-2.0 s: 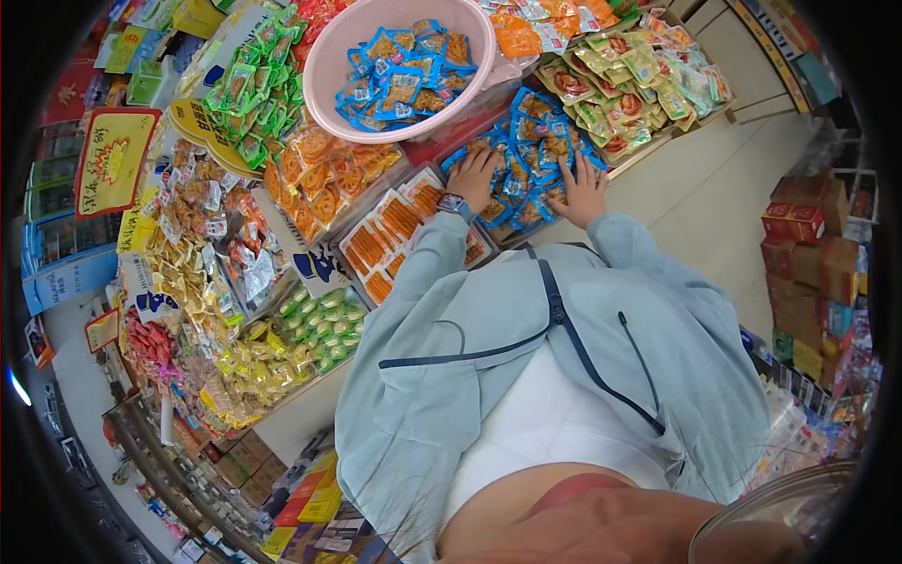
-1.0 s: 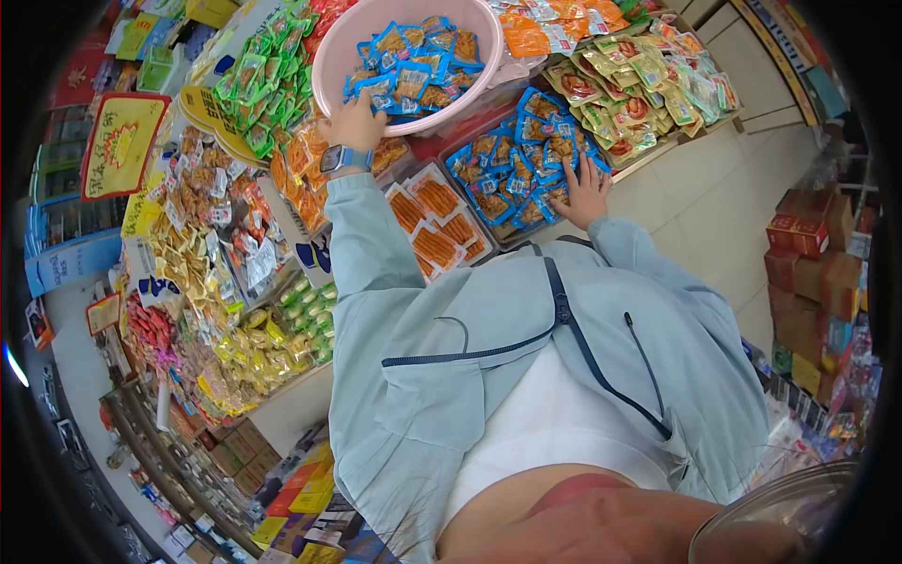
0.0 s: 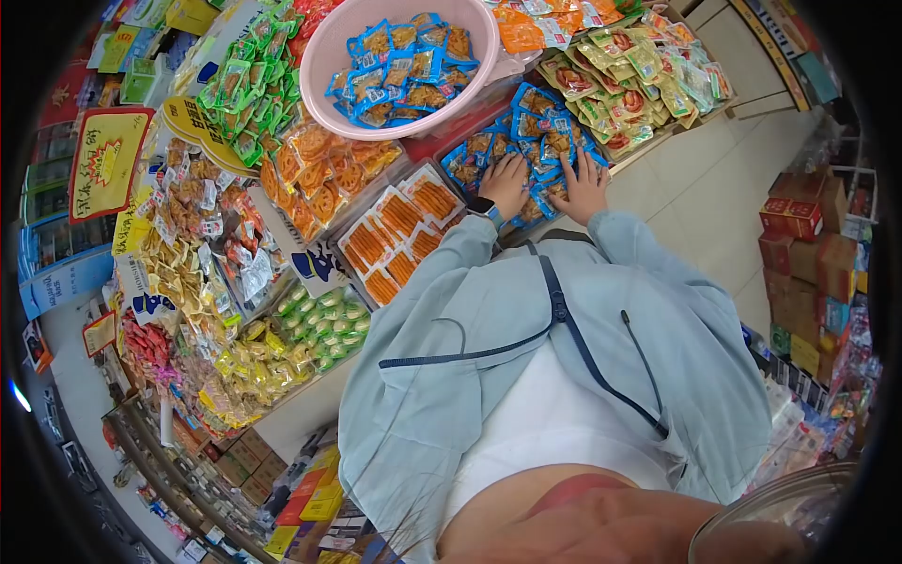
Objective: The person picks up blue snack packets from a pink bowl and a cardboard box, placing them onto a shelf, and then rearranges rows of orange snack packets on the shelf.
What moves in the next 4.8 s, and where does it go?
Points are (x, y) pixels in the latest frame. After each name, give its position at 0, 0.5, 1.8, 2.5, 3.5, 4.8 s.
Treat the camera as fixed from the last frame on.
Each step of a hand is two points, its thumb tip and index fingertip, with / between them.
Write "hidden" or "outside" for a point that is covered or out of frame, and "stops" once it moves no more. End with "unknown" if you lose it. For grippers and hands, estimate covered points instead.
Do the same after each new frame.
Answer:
blue snack packet: (464, 166) (464, 166) (463, 151) (384, 91) (375, 99) (375, 99)
blue snack packet: (492, 206) (492, 206) (492, 206) (492, 206) hidden (475, 178)
left hand: (525, 186)/(526, 158) (511, 175)/(510, 168) (479, 160)/(479, 142) (408, 116)/(392, 98) (490, 185)/(478, 168) (488, 195)/(482, 170)

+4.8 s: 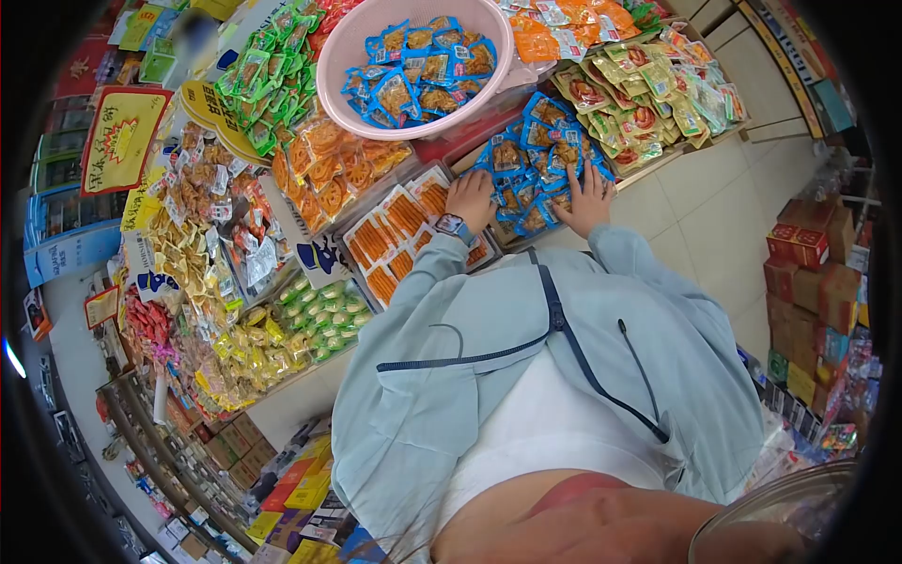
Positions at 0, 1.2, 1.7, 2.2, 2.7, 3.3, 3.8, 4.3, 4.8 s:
blue snack packet: (482, 183) (422, 87) (422, 89) (422, 89) (422, 89) (422, 89) (422, 89) (422, 89) hidden
blue snack packet: hidden (506, 157) (503, 153) (501, 150) (436, 79) stops
blue snack packet: hidden hidden hidden hidden (490, 167) (490, 167) (491, 159) (482, 160) (435, 83)
left hand: (494, 201)/(490, 176) (455, 115)/(434, 90) (513, 168)/(506, 141) (500, 161)/(500, 139) (449, 97)/(448, 72) (525, 199)/(518, 172) (508, 182)/(510, 170) (490, 181)/(496, 175) (447, 110)/(456, 92)

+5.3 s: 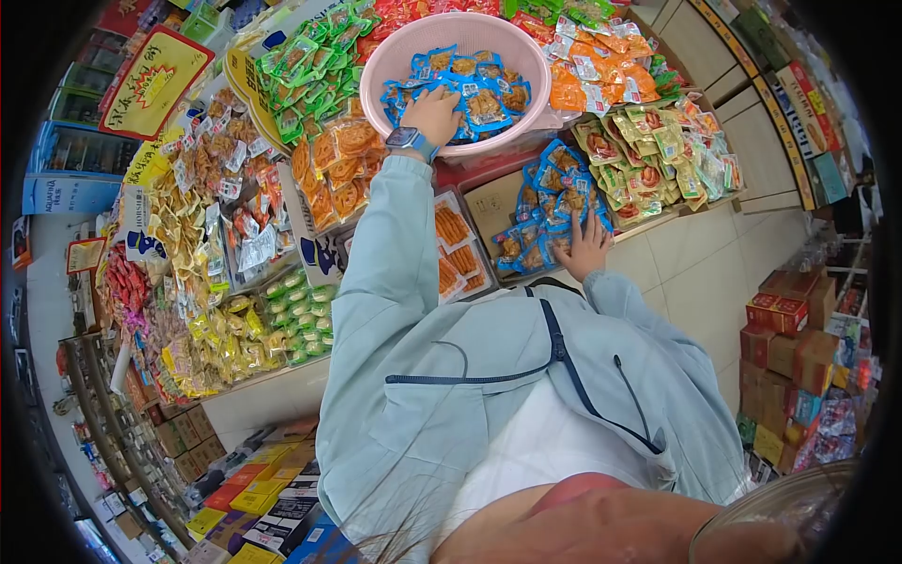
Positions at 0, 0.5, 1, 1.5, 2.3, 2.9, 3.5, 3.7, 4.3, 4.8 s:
blue snack packet: (444, 93) (451, 90) (466, 113) (466, 113) hidden hidden hidden hidden hidden hidden
blue snack packet: (510, 245) (510, 245) (510, 245) (510, 245) (445, 113) (462, 115) (462, 115) (462, 115) hidden hidden
blue snack packet: hidden hidden hidden hidden (526, 231) (526, 237) (527, 243) (505, 182) (500, 88) (496, 102)
left hand: (457, 114)/(456, 94) (472, 98)/(465, 71) (546, 199)/(552, 181) (508, 262)/(515, 235) (460, 127)/(451, 102) (532, 232)/(533, 211) (531, 257)/(524, 232) (510, 200)/(494, 169) (528, 98)/(526, 84) (539, 239)/(537, 210)

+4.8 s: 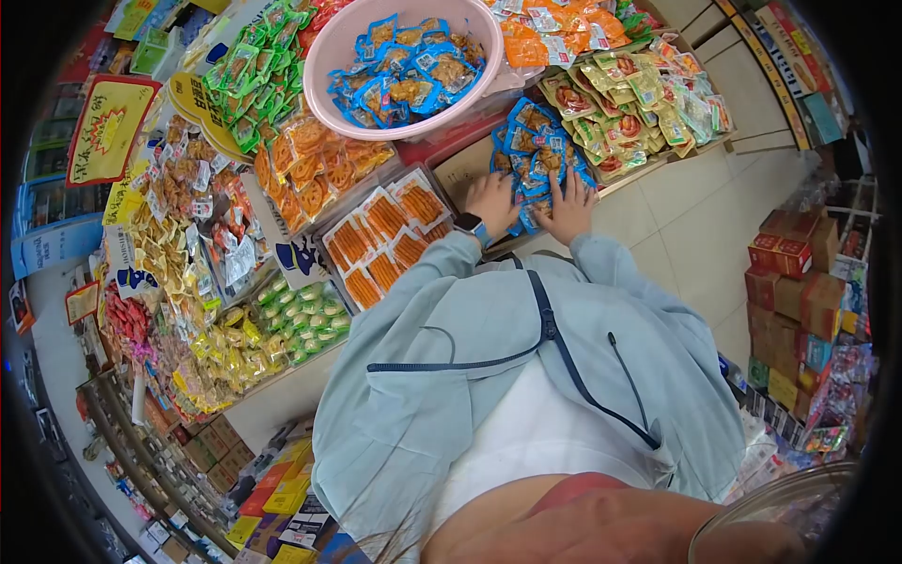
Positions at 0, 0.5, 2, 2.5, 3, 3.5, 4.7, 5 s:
blue snack packet: (500, 207) (496, 201) (422, 90) (422, 90) (422, 90) (422, 90) (422, 90) hidden
blue snack packet: (521, 140) (521, 140) (526, 143) (529, 136) (391, 32) (408, 38) (394, 55) hidden
blue snack packet: hidden hidden hidden hidden (504, 165) (504, 165) (508, 142) (470, 82)
left hand: (516, 206)/(510, 176) (502, 206)/(492, 185) (547, 170)/(535, 148) (520, 141)/(513, 138) (407, 32)/(392, 24) (427, 37)/(418, 27) (521, 167)/(520, 148) (481, 107)/(468, 85)

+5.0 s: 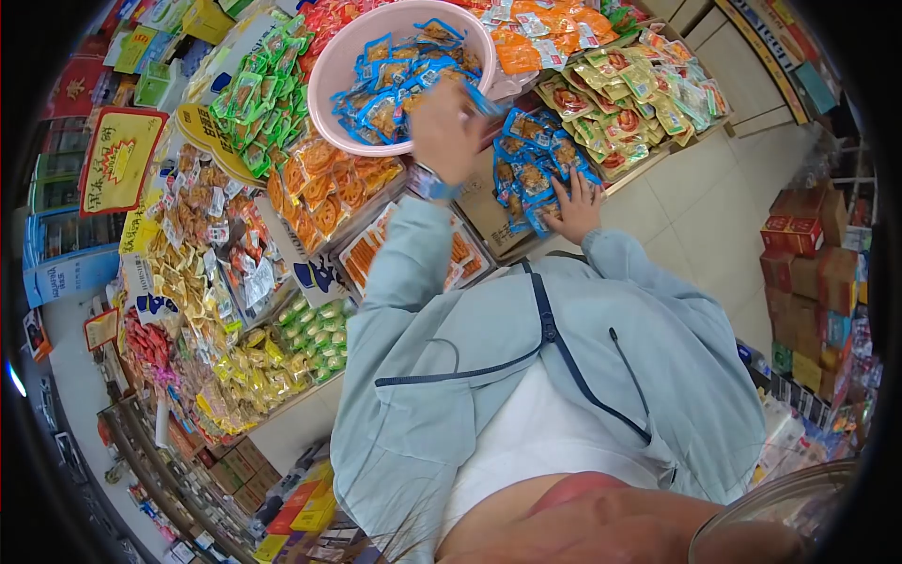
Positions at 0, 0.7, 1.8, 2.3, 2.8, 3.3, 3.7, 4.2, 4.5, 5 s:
blue snack packet: (467, 92) (388, 45) hidden hidden hidden hidden hidden hidden hidden hidden
blue snack packet: hidden (526, 125) (514, 129) (515, 133) (444, 14) (432, 30) (432, 30) (432, 30) hidden hidden
blue snack packet: hidden hidden hidden hidden (510, 140) (510, 140) (506, 143) (429, 10) (422, 35) (428, 28)
left hand: (480, 115)/(465, 94) (401, 40)/(389, 34) (489, 238)/(465, 224) (490, 235)/(465, 224) (491, 233)/(464, 224) (497, 227)/(472, 215) stops
right hand: (546, 215)/(555, 177) (547, 219)/(555, 180) (534, 134)/(509, 129) (530, 139)/(509, 131) (460, 22)/(442, 8) (486, 72)/(474, 68) (514, 147)/(497, 147) (436, 26)/(422, 12) (431, 46)/(416, 29) (538, 194)/(509, 175)

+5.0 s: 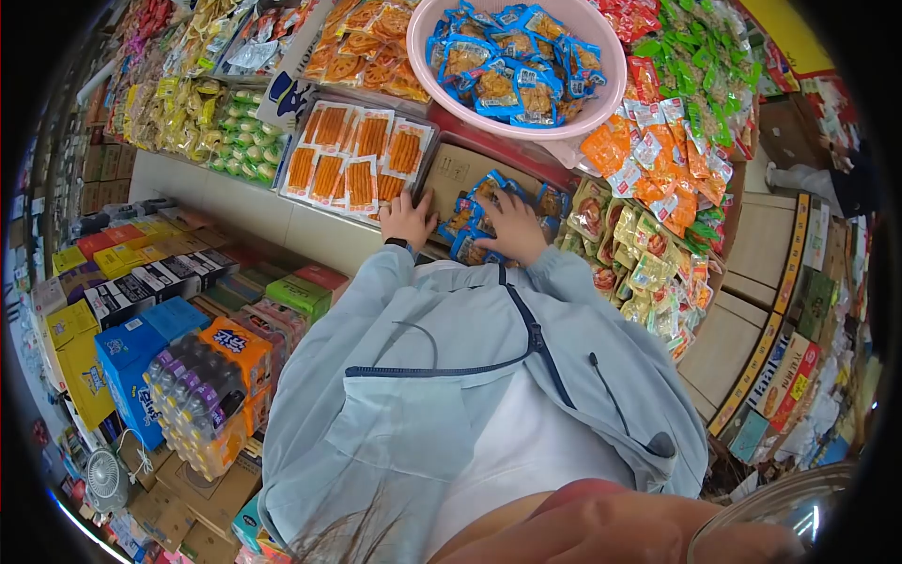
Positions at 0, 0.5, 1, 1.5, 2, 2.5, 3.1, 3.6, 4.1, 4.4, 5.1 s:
blue snack packet: (510, 204) (513, 193) (547, 83) (560, 83) (560, 83) hidden hidden hidden hidden hidden hidden
blue snack packet: (469, 250) (469, 250) (469, 250) (469, 248) (462, 230) (557, 72) (546, 70) stops
blue snack packet: hidden hidden hidden hidden hidden (482, 221) (480, 218) (534, 142) (565, 102) stops
blue snack packet: hidden hidden hidden hidden hidden hidden hidden (493, 222) (493, 222) (493, 222) (488, 201)
right hand: (483, 236)/(484, 201) (518, 208)/(503, 188) (542, 96)/(547, 74) (475, 258)/(463, 235) (472, 224)/(471, 212) (550, 84)/(545, 57) (479, 236)/(467, 216) (527, 132)/(542, 118) (563, 104)/(578, 85) (500, 197)/(496, 180) (498, 203)/(501, 197)

